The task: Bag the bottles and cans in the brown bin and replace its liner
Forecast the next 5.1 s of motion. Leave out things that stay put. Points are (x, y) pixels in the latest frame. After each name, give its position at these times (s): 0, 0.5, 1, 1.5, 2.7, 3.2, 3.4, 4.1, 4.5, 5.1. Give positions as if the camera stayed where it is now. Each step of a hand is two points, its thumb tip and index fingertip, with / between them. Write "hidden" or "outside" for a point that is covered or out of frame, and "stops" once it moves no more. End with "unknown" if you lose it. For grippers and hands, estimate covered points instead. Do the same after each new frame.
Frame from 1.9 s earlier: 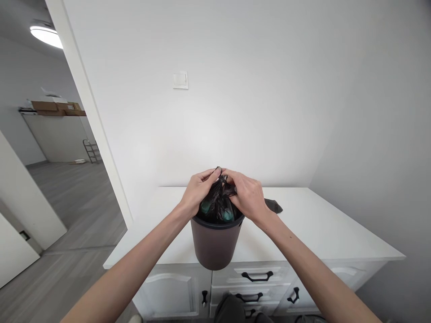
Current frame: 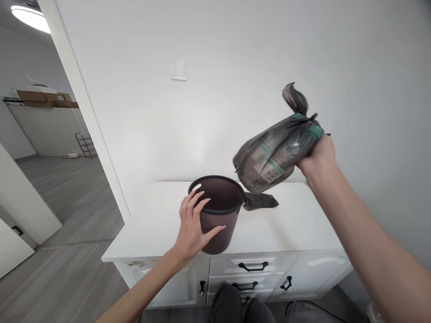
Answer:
brown plastic bin: (217, 215) (214, 200) (208, 190) stops
filled dark trash bag: hidden (299, 205) (285, 214) stops
left hand: (220, 224)/(210, 201) (220, 205)/(211, 190) (214, 194)/(207, 177) (190, 224)/(183, 211) (188, 227)/(183, 216) (188, 227)/(185, 217) stops

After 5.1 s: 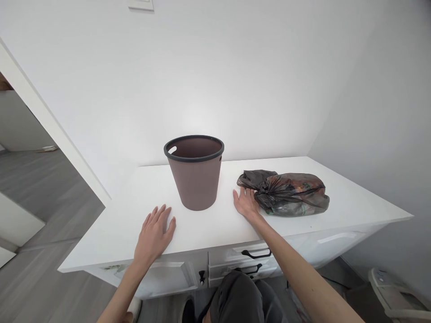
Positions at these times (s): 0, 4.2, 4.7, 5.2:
empty dark bin liner: (257, 177) (242, 274) (220, 247) (227, 154)
left hand: (174, 220)/(171, 209) (232, 266)/(257, 249) unknown

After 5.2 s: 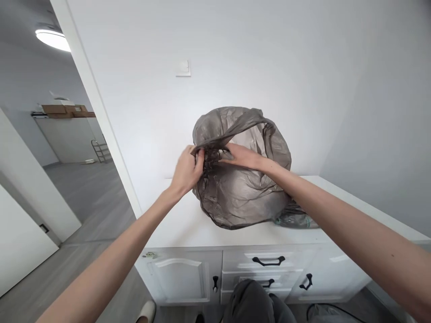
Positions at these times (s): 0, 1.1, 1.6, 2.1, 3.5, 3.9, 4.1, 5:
brown plastic bin: (216, 201) (216, 201) (216, 201) (216, 201) (242, 164) (262, 174) (264, 174) (268, 173)
empty dark bin liner: (241, 169) (223, 201) (216, 189) (216, 188) (240, 159) (262, 166) (264, 166) (268, 165)
left hand: (203, 150)/(204, 156) (172, 153)/(177, 164) (174, 161)/(173, 167) (189, 188)/(184, 180) (184, 219)/(179, 208) (185, 219)/(180, 208) (184, 219)/(180, 209) (192, 213)/(184, 204)
right hand: (219, 159)/(215, 144) (214, 192)/(211, 191) (211, 176)/(208, 174) (235, 166)/(227, 179) (246, 164)/(251, 162) (267, 165)/(273, 162) (269, 165)/(276, 161) (237, 224)/(236, 211)

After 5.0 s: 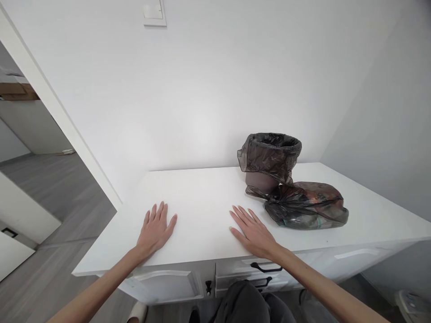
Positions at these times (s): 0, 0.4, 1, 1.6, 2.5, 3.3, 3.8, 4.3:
left hand: (175, 219)/(166, 206) (193, 204)/(183, 194) (194, 200)/(190, 191) stops
right hand: (232, 231)/(230, 212) (224, 218)/(224, 204) (220, 215)/(222, 201) stops

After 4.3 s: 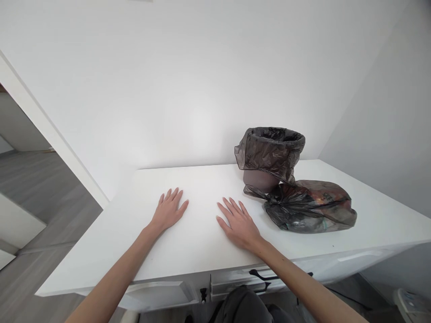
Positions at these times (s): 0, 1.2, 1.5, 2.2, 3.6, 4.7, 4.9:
filled dark trash bag: (310, 206) (310, 206) (314, 208) (266, 227) (263, 236) (239, 227) (236, 229)
left hand: (187, 202)/(183, 192) (183, 207)/(180, 196) (183, 215)/(179, 202) (209, 256)/(225, 231) (248, 282)/(235, 240) (179, 223)/(179, 222) (167, 231)/(152, 216)
right hand: (218, 218)/(218, 204) (234, 224)/(222, 214) (284, 201)/(274, 192) (251, 253)/(239, 251) (263, 251)/(265, 256) (301, 220)/(302, 225) (304, 245)/(305, 226)

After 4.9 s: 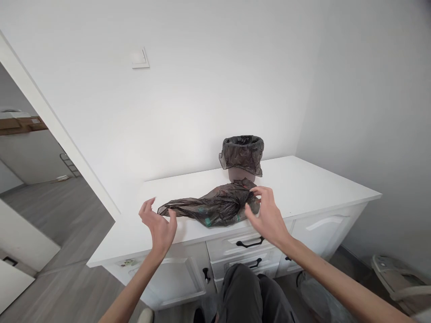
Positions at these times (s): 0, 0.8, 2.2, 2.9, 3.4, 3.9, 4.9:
filled dark trash bag: (217, 205) (216, 216) (221, 209) (221, 207) (219, 211) (219, 210) (224, 207)
clear bottle with teal cap: hidden hidden (217, 209) (178, 195) (148, 184) (151, 185) (154, 185)
orange drink can: hidden hidden hidden hidden (234, 214) (234, 214) (219, 214)
left hand: (172, 208)/(161, 200) (199, 250)/(203, 249) (209, 219)/(211, 199) unknown
right hand: (250, 202)/(252, 192) (237, 227)/(228, 230) (256, 199)/(257, 203) (251, 197)/(256, 207) (253, 201)/(256, 208) stops

